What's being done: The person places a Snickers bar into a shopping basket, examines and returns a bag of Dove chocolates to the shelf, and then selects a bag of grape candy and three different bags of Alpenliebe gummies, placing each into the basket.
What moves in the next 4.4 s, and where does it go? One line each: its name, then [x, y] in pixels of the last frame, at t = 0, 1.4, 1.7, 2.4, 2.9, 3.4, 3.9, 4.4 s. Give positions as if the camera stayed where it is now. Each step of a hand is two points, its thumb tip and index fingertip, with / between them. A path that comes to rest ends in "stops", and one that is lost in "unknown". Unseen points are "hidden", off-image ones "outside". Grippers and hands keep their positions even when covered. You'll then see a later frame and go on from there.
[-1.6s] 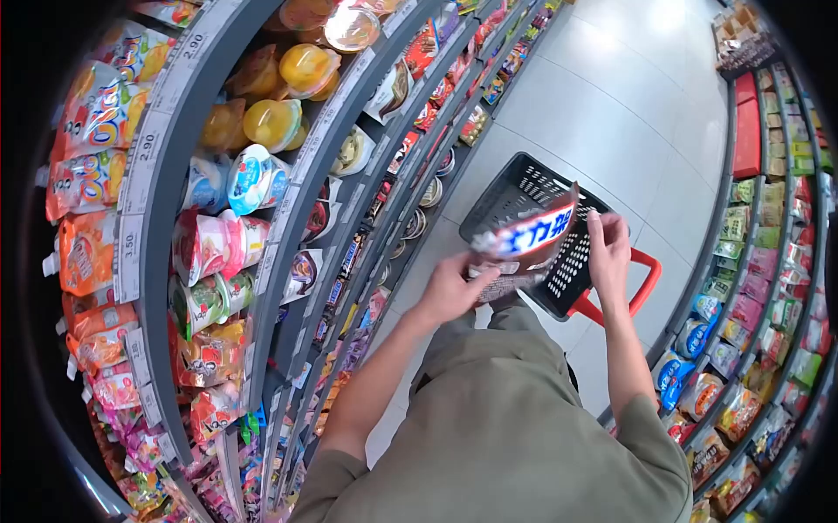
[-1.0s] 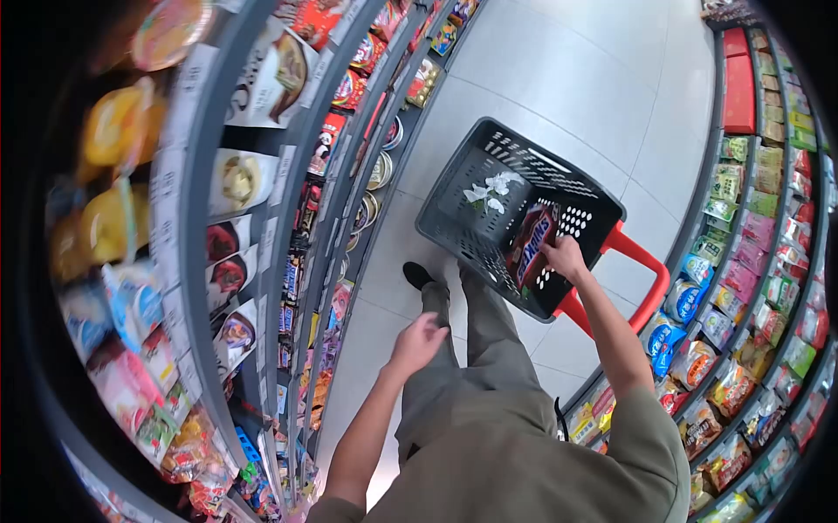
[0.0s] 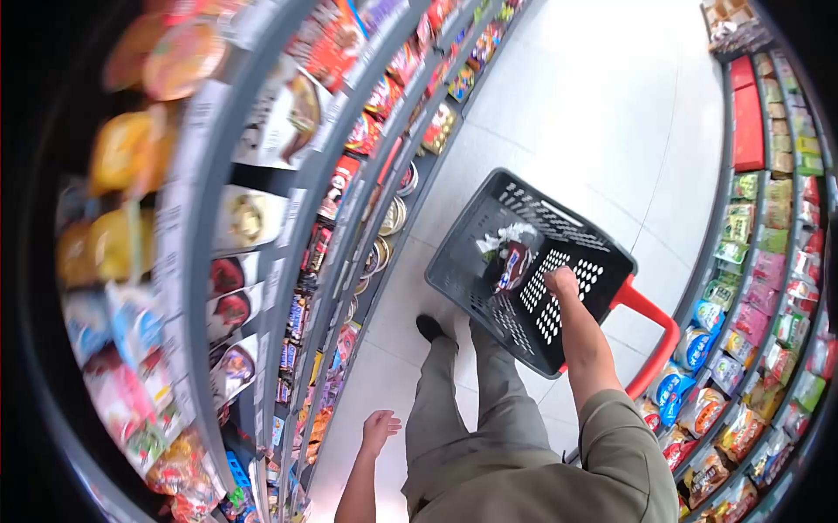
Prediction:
brown Snickers bag: [512, 267] [512, 267] [512, 267] [512, 267] [507, 234] [534, 250] [532, 239] [538, 265]
black shopping basket with red handle: [530, 268] [518, 291] [545, 268] [544, 254] stops
left hand: [389, 412]/[393, 414] [395, 462]/[400, 461] [403, 454]/[407, 452] [427, 384]/[429, 386] [417, 418]/[422, 421] [426, 400]/[432, 404] [428, 405]/[433, 409] [433, 399]/[438, 403]
right hand: [554, 274]/[557, 280] [641, 355]/[632, 368] [665, 328]/[657, 343] [511, 248]/[511, 234] [492, 245]/[495, 244] [544, 250]/[547, 253] [540, 237]/[544, 239] [544, 257]/[551, 265]

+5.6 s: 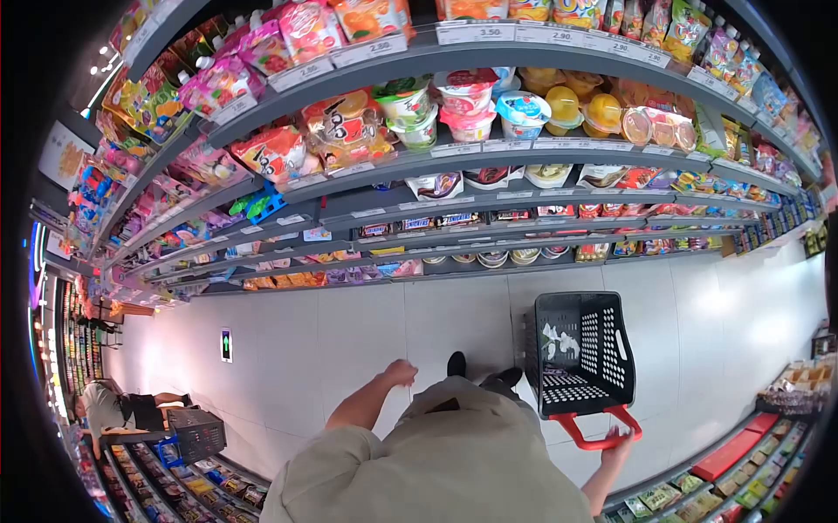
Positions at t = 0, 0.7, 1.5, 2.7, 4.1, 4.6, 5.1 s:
black shopping basket with red handle: [581, 350] [592, 355] [642, 331] [624, 341] [631, 348] stops
white and purple Dove chocolate bag: [435, 186] [435, 186] [435, 186] [433, 185] [395, 247] [409, 243] [475, 259]
left hand: [414, 371]/[412, 380] [381, 379]/[382, 388] [476, 345]/[473, 349] [409, 170]/[404, 164] [416, 200]/[424, 213] [435, 195]/[435, 216] [460, 221]/[465, 222]
right hand: [637, 428]/[628, 428] [626, 437]/[619, 432] [668, 394]/[664, 392] [657, 409]/[651, 414] [446, 265]/[438, 266] [462, 275]/[458, 274] [523, 249]/[506, 256]

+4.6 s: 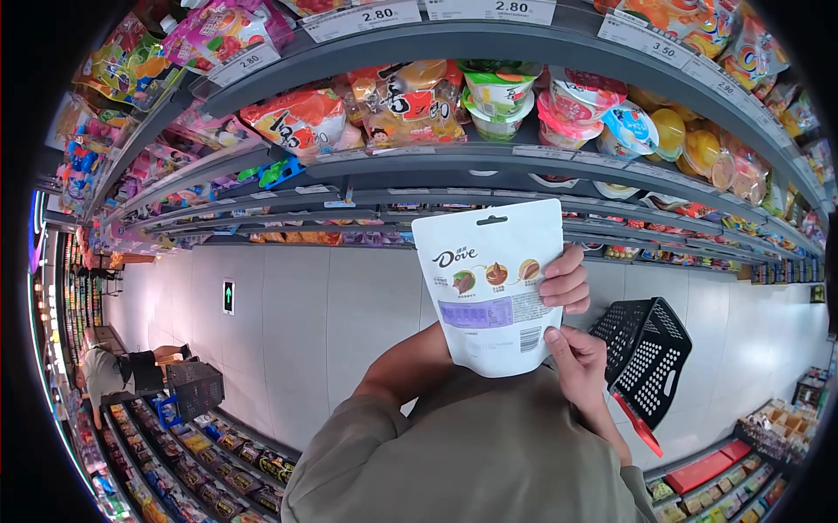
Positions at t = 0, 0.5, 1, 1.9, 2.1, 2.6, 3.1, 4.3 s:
black shopping basket with red handle: [642, 356] [642, 356] [642, 356] [642, 356] [642, 356] [642, 356] [642, 356] [682, 365]
white and purple Dove chocolate bag: [492, 288] [549, 298] [618, 325] [632, 369] [624, 368] [627, 370] [643, 369] hidden
left hand: [552, 252]/[546, 279] [545, 254]/[549, 256] [616, 299]/[616, 293] [537, 343]/[529, 350] [532, 342]/[525, 352] [548, 332]/[541, 342] [551, 340]/[543, 348] [510, 374]/[509, 377]
right hand: [549, 336]/[542, 330] [604, 298]/[581, 296] [649, 339]/[646, 343] [627, 373]/[625, 375] [620, 372]/[618, 374] [626, 376]/[621, 382] [651, 398]/[652, 395] [675, 407]/[678, 417]

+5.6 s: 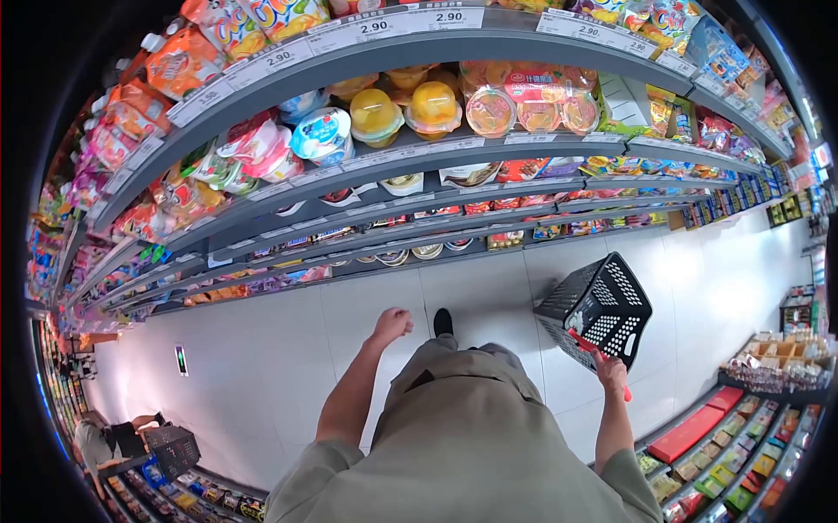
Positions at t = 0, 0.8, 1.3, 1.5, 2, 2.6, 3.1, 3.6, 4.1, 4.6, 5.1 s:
white and brown Dove chocolate bag: [469, 174] [469, 174] [488, 193] [485, 225] [419, 267] [414, 268] [467, 257] [480, 268] [495, 266] [504, 266] [550, 286]
left hand: [408, 313]/[409, 319] [457, 179]/[449, 172] [465, 205]/[481, 190] [458, 217]/[473, 203] [417, 217]/[442, 239] [396, 218]/[450, 228] [439, 228]/[442, 234] [437, 244]/[439, 251] [464, 277]/[481, 280] [472, 274]/[490, 279] [525, 285]/[534, 295]
right hand: [596, 357]/[607, 358] [596, 348]/[606, 357] [598, 347]/[605, 359] [603, 341]/[611, 349] [483, 286]/[465, 287] [450, 304]/[443, 305] [503, 271]/[491, 254] [517, 253]/[497, 261] [532, 253]/[512, 255] [542, 255]/[521, 257] [628, 268]/[605, 273]

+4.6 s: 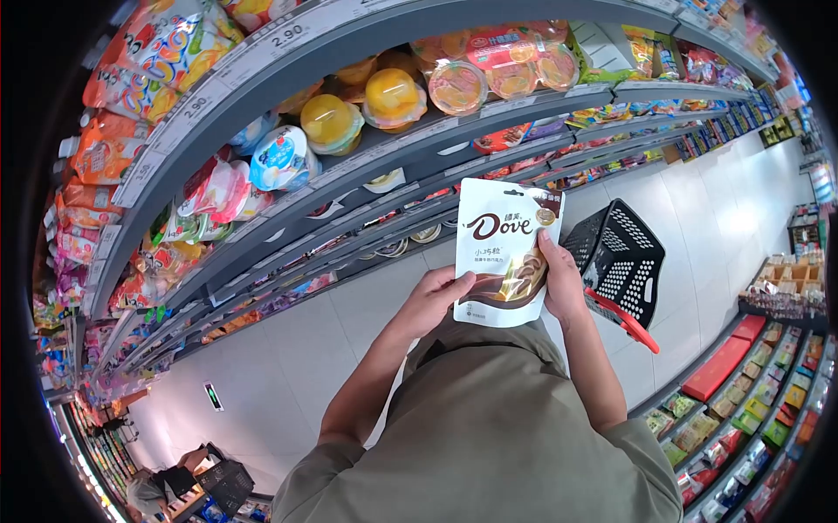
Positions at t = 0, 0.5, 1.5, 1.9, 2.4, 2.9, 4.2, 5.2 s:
black shopping basket with red handle: [615, 261] [615, 261] [615, 261] [615, 261] [615, 261] [615, 261] [670, 258] [682, 235]
white and brown Dove chocolate bag: [507, 252] [569, 264] [684, 249] [597, 259] [580, 265] hidden hidden hidden
left hand: [474, 275]/[494, 274] [532, 273]/[544, 279] [579, 291]/[571, 296] [492, 357]/[490, 365] [497, 358]/[498, 367] [513, 341]/[513, 348] [506, 353]/[509, 358] [524, 302]/[522, 306]
right hand: [546, 235]/[523, 242] [640, 234]/[616, 242] [682, 260]/[679, 264] [603, 262]/[602, 266] [581, 274]/[583, 274] [629, 273]/[627, 275] [664, 277]/[668, 286] [689, 241]/[693, 241]

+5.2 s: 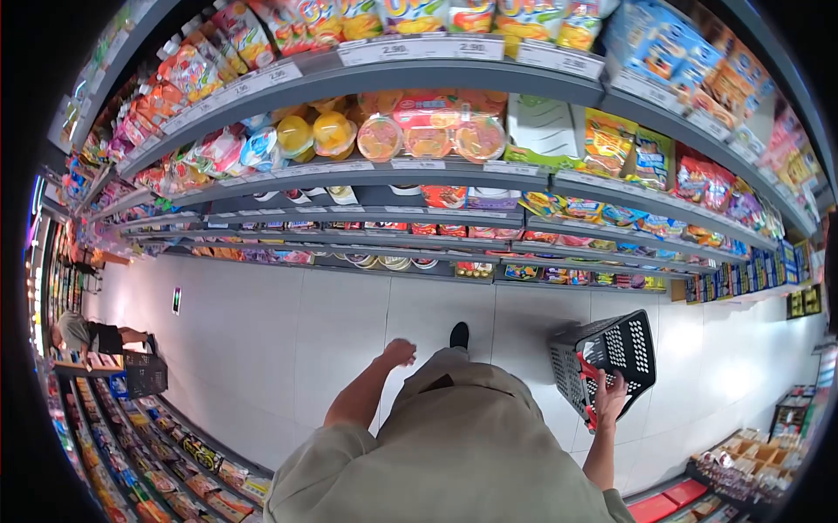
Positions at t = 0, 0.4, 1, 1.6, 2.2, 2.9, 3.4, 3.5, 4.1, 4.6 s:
black shopping basket with red handle: [604, 363] [557, 351] stops
red candy bag: [445, 197] [445, 197] [422, 197] [419, 206] [435, 194] stops
purple grape candy bag: [492, 199] [492, 199] [492, 199] [492, 199] [484, 196] [473, 193] [476, 199] [478, 199] [487, 199] [487, 199]
left hand: [415, 350]/[414, 354] [413, 332]/[412, 336] [396, 362]/[399, 368] [408, 358]/[412, 362] [406, 347]/[410, 353] [403, 352]/[407, 356] [408, 342]/[411, 346] [409, 344]/[412, 348] [398, 367]/[400, 371] [403, 353]/[406, 357]
right hand: [603, 372]/[614, 374] [502, 239]/[512, 224] [441, 210]/[444, 210] [439, 217]/[436, 210] [457, 187]/[464, 177] [452, 192]/[461, 186] [492, 191]/[499, 191] [494, 190]/[503, 191] [499, 176]/[507, 174] [501, 174]/[508, 170]

